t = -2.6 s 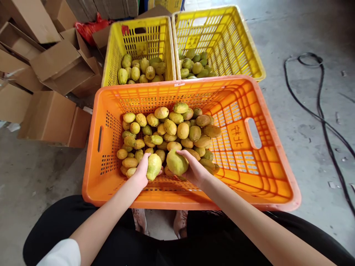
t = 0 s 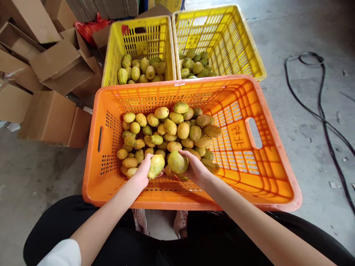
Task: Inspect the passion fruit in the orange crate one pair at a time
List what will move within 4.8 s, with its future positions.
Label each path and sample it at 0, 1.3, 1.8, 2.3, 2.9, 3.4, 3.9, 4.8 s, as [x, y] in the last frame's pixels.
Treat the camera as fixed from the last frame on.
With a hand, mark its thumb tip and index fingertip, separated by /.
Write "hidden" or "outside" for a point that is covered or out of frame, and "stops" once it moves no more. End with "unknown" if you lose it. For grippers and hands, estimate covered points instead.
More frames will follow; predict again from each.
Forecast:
pale green oval fruit: [156, 166] [156, 165] [156, 166] [156, 165] [156, 164] [154, 162] [159, 164] [185, 47]
large smooth yellow-green fruit: [178, 163] [178, 164] [178, 165] [180, 163] [179, 161] [181, 159] [152, 49] hidden
right hand: [178, 150]/[174, 150] [179, 150]/[174, 152] [173, 149]/[171, 152] [179, 150]/[177, 152] [175, 148]/[172, 150] [184, 150]/[178, 152] [201, 52]/[166, 58] [177, 196]/[175, 191]

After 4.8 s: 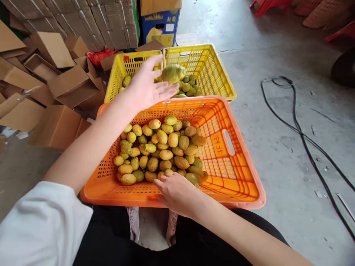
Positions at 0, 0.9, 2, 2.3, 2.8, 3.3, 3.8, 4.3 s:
pale green oval fruit: [174, 74] [182, 92] stops
left hand: [158, 64]/[166, 74] [131, 157]/[131, 147] [136, 154]/[129, 142] [135, 151]/[128, 141] [129, 151]/[132, 141] [131, 148]/[129, 142] [131, 145]/[129, 142] unknown
right hand: [160, 193]/[160, 190] [175, 160]/[175, 158] [173, 163]/[174, 162] [173, 163]/[173, 161] [158, 158]/[159, 161] [137, 151]/[134, 151] [135, 159]/[133, 149] [155, 137]/[152, 136]

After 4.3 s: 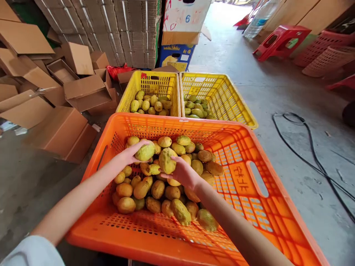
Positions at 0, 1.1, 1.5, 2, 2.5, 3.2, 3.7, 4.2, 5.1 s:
wrinkled yellow oval fruit: [168, 160] [179, 171] [181, 174] [180, 173] [181, 176] [179, 176] stops
right hand: [168, 157]/[163, 155] [182, 160]/[174, 160] [178, 160]/[174, 160] [182, 159]/[174, 162] [181, 162]/[173, 162] [179, 163]/[174, 166] [175, 161]/[169, 166] [178, 164]/[174, 167] unknown

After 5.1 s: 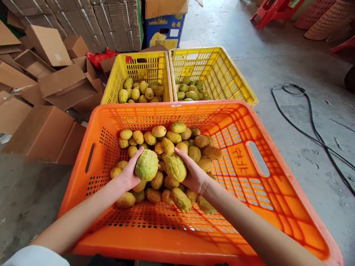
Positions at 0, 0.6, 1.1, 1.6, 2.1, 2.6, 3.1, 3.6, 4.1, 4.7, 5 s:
left hand: [144, 148]/[152, 152] [146, 154]/[153, 154] [147, 152]/[156, 154] [150, 154]/[158, 156] [144, 152]/[154, 156] [145, 152]/[153, 157] [150, 155]/[151, 156] [142, 154]/[147, 157] [143, 156]/[148, 157] [153, 158]/[154, 157] [148, 154]/[152, 155]

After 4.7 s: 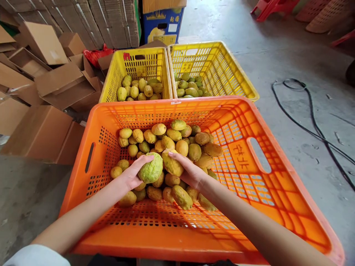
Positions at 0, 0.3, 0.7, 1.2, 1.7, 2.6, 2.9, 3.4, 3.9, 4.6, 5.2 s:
left hand: [153, 157]/[155, 156] [148, 152]/[152, 153] [147, 150]/[153, 153] [148, 152]/[154, 154] [151, 154]/[155, 155] [146, 154]/[154, 156] [150, 152]/[156, 156] [151, 154]/[154, 153] [150, 152]/[154, 152] [144, 152]/[152, 155] [146, 151]/[154, 153]

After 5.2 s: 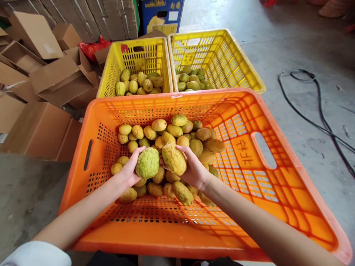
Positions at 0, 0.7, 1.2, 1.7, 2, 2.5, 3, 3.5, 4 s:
right hand: [174, 147]/[165, 146] [182, 137]/[169, 146] [174, 144]/[168, 147] [175, 143]/[168, 146] [170, 147]/[165, 147] [171, 148]/[163, 149] [172, 150]/[165, 153] [170, 147]/[165, 149] [175, 148]/[166, 152]

